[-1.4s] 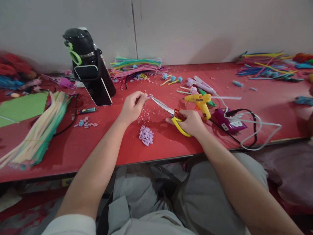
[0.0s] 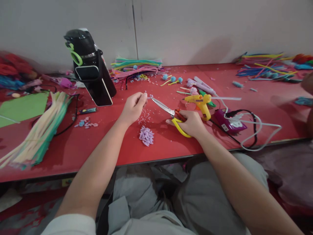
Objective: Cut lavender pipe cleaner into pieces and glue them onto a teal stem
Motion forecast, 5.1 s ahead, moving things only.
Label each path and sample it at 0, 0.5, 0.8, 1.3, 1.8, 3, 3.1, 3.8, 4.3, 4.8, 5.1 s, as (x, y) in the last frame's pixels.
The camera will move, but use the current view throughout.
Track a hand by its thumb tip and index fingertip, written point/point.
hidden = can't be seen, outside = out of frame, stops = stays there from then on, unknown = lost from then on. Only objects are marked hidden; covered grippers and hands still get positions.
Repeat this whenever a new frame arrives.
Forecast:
scissors with yellow and red handles: (173, 115) (173, 114) (174, 112) (174, 113) (182, 116) (179, 112) (176, 111) (172, 110) (168, 115) stops
small lavender pipe cleaner piece: (148, 97) (148, 97) (150, 105) hidden hidden (142, 96) (141, 101) (145, 101) stops
left hand: (149, 93)/(145, 105) (149, 93)/(145, 105) (151, 102)/(145, 111) (150, 113)/(138, 120) (145, 96)/(146, 96) (143, 96)/(142, 97) (142, 101)/(141, 102) (145, 100)/(145, 104) stops
right hand: (167, 121)/(184, 122) (167, 120)/(185, 121) (168, 118)/(185, 121) (170, 118)/(184, 120) (182, 118)/(190, 120) (176, 120)/(191, 119) (174, 119)/(188, 118) (165, 118)/(181, 118) (162, 122)/(179, 122) stops

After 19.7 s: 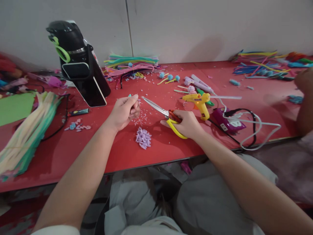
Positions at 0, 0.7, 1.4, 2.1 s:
scissors with yellow and red handles: (167, 116) (169, 113) (178, 114) (172, 110)
small lavender pipe cleaner piece: (139, 100) (142, 113) hidden hidden
left hand: (138, 95)/(134, 108) (143, 113)/(135, 122) (141, 141)/(137, 126) (150, 144)/(148, 131)
right hand: (160, 122)/(180, 122) (169, 118)/(181, 119) (184, 121)/(190, 122) (177, 118)/(183, 117)

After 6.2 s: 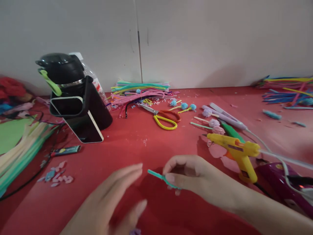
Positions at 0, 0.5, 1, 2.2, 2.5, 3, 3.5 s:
teal pipe cleaner stem: (163, 178) (162, 162) (163, 178) (168, 172) (169, 171) (165, 165) (141, 154)
left hand: (140, 192)/(142, 164) (150, 165)/(149, 179) (146, 179)/(159, 176) (135, 156)/(157, 148) (158, 168)/(159, 172) (152, 166)/(151, 166) (134, 145)/(129, 155)
right hand: (162, 180)/(165, 180) (172, 160)/(170, 157) (172, 179)/(168, 187) unknown

